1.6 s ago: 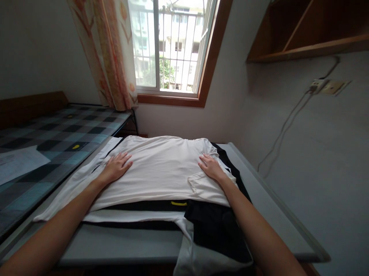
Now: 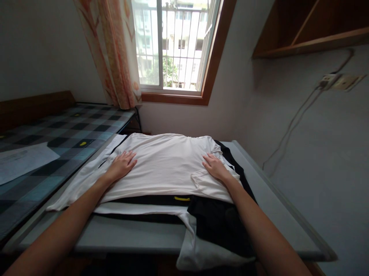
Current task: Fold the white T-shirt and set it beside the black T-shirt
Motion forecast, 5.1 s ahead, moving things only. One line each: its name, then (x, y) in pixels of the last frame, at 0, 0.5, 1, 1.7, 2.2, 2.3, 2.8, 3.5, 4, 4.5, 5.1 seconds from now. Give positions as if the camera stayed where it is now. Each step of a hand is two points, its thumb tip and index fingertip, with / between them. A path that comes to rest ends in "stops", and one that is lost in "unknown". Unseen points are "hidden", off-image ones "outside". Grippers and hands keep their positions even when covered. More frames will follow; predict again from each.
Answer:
white T-shirt: (168, 165) (168, 165) (168, 165) (168, 165) (168, 165) (168, 165) (168, 165) (168, 165) (168, 165) (166, 164) (165, 158)
right hand: (203, 163)/(203, 156) (203, 163)/(203, 156) (203, 163)/(203, 156) (203, 163)/(203, 157) (203, 163)/(202, 156) (203, 163)/(202, 156) (203, 163)/(203, 156) (204, 163)/(202, 157) (215, 175)/(217, 176) (241, 201)/(236, 199) (230, 163)/(225, 162)

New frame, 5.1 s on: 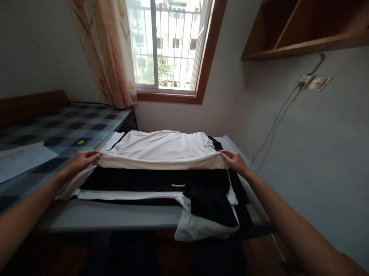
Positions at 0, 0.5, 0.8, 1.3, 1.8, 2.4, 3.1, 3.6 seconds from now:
white T-shirt: (163, 152) (163, 150) (163, 150) (164, 149) (161, 166) stops
left hand: (106, 154)/(103, 156) (112, 148)/(108, 148) (113, 163)/(114, 157) (107, 161)/(108, 163) unknown
right hand: (220, 154)/(216, 153) (214, 154)/(213, 154) (216, 164)/(214, 161) (220, 160)/(217, 161) (222, 186)/(223, 187) (200, 160)/(206, 162) (218, 176)/(222, 176) (201, 148)/(201, 149)

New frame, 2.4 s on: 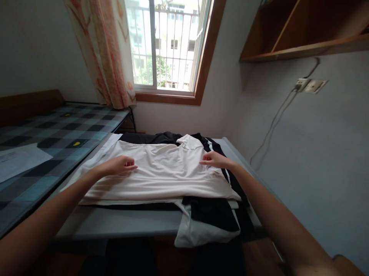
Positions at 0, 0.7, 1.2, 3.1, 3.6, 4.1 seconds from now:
left hand: (138, 167)/(130, 171) (104, 172)/(101, 171) (127, 151)/(129, 147) (117, 146)/(114, 140) (117, 137)/(116, 136) (123, 143)/(119, 144)
right hand: (200, 163)/(206, 165) (218, 179)/(222, 179) (201, 150)/(200, 151) (202, 154)/(205, 155) (209, 142)/(208, 142) (198, 145)/(200, 147)

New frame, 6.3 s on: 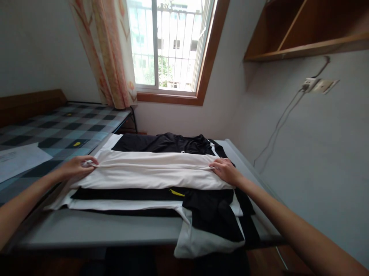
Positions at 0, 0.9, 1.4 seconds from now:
right hand: (213, 168)/(209, 169) (219, 168)/(217, 168) (203, 152)/(200, 152)

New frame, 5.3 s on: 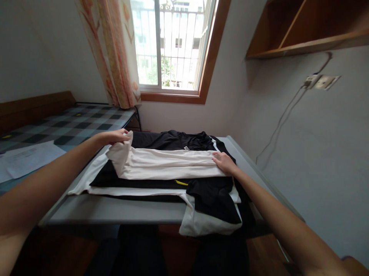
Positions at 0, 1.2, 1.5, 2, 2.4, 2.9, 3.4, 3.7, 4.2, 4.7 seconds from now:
white T-shirt: (167, 163) (181, 164) (172, 164) (170, 164) (167, 162) (165, 162) (165, 162) (167, 164) (173, 162) (176, 161)
right hand: (213, 158)/(212, 155) (216, 160)/(216, 159) (190, 150)/(190, 147) (180, 156)/(179, 149) (180, 146)/(180, 148) (188, 145)/(189, 148) (187, 148)/(190, 150) (185, 154)/(192, 160) (197, 152)/(198, 152) (183, 142)/(183, 135)

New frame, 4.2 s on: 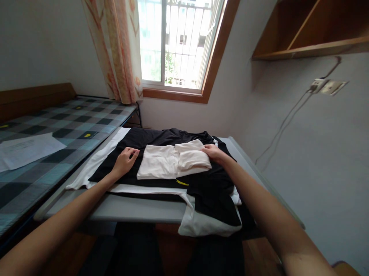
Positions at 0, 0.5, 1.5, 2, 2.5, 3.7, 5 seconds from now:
white T-shirt: (175, 161) (178, 160) (168, 162) (168, 163) (170, 163) (184, 158) (187, 158)
left hand: (139, 151)/(140, 153) (142, 150)/(143, 153) (159, 155)/(155, 156) (166, 152)/(171, 153) (162, 150)/(163, 151) (172, 156)/(172, 155) (157, 152)/(155, 143)
right hand: (198, 152)/(200, 152) (185, 141)/(186, 134) (166, 165)/(167, 153) (163, 172)/(164, 157) (181, 165)/(181, 164) (192, 162)/(194, 156) (198, 164)/(199, 156)

